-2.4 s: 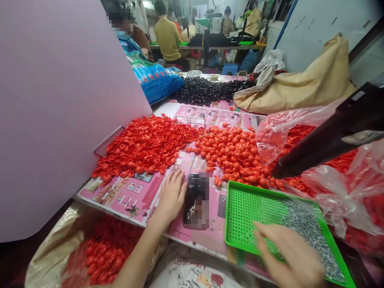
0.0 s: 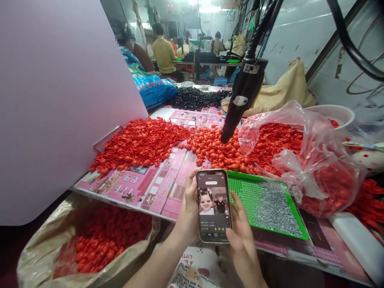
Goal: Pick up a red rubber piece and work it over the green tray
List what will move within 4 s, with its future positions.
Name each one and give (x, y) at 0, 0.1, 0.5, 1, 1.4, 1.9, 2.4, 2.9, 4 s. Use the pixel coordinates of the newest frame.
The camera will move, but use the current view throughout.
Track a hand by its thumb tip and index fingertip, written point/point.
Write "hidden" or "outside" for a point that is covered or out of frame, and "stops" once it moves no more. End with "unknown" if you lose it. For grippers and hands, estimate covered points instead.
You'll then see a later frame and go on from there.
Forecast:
smartphone: (214, 206) (215, 208) (213, 210) (212, 204) (205, 198) (206, 197) (209, 199) (211, 199) (213, 196)
left hand: (194, 178)/(202, 171) (195, 178)/(203, 172) (195, 180)/(201, 169) (198, 175)/(204, 167) (202, 162)/(195, 169) (198, 170)/(198, 161) (201, 170)/(201, 159) (213, 189)/(201, 160) (211, 186)/(203, 161)
right hand: (229, 226)/(233, 194) (226, 226)/(229, 194) (229, 252)/(224, 195) (225, 240)/(223, 191) (214, 228)/(217, 189) (216, 221)/(221, 188) (215, 225)/(223, 192) (218, 224)/(225, 193) (224, 224)/(227, 190)

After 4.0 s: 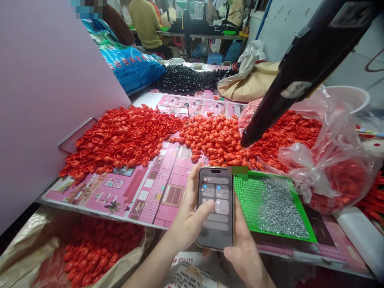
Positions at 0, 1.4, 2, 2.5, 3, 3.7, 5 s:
red rubber half shell: hidden hidden (195, 178) (187, 197) (189, 203) (190, 205) (193, 201)
red rubber half shell: hidden hidden hidden (227, 254) (238, 259) (252, 265) (237, 233)
left hand: (211, 196)/(200, 164) (176, 142)/(178, 139) (193, 173)/(197, 176) (181, 183)/(192, 199) (183, 187)/(194, 205) (183, 189)/(194, 207) (188, 197)/(191, 197)
right hand: (229, 245)/(229, 193) (264, 153)/(263, 155) (279, 158)/(275, 146) (237, 248)/(226, 252) (248, 252)/(238, 255) (262, 260)/(251, 263) (246, 236)/(236, 228)

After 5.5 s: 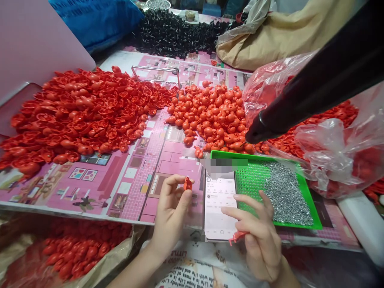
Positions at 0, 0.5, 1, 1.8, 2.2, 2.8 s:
smartphone: (220, 203) (220, 203) (220, 203) (228, 200) (255, 211) (311, 211)
red rubber half shell: (188, 185) (185, 193) (177, 188) (185, 178) (200, 184) (246, 178)
red rubber half shell: (238, 237) (240, 260) (239, 251) (249, 227) (279, 247) (323, 242)
left hand: (189, 189)/(186, 181) (181, 186)/(189, 194) (188, 186)/(187, 186) (208, 182)/(189, 180) (228, 190)/(202, 185) (279, 187)/(245, 181)
right hand: (248, 232)/(237, 231) (241, 249)/(233, 255) (243, 264)/(234, 247) (213, 220)/(242, 218) (235, 230)/(274, 236) (268, 224)/(328, 233)

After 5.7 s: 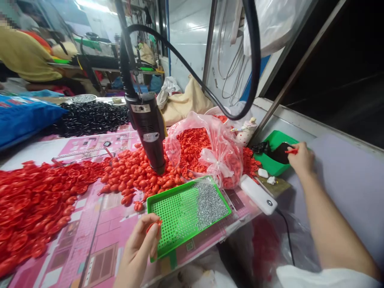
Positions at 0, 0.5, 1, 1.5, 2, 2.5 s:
smartphone: (282, 153) (253, 153) (253, 153) (253, 153) (253, 153) hidden
red rubber half shell: (158, 224) (174, 223) (157, 223) (148, 213) (144, 230) (145, 238)
red rubber half shell: (292, 151) (247, 176) (163, 221) (161, 209) (147, 232) (148, 240)
left hand: (160, 224)/(159, 219) (174, 222)/(176, 222) (154, 218)/(163, 220) (141, 215)/(155, 204) (138, 236)/(152, 226) (155, 239)/(161, 224)

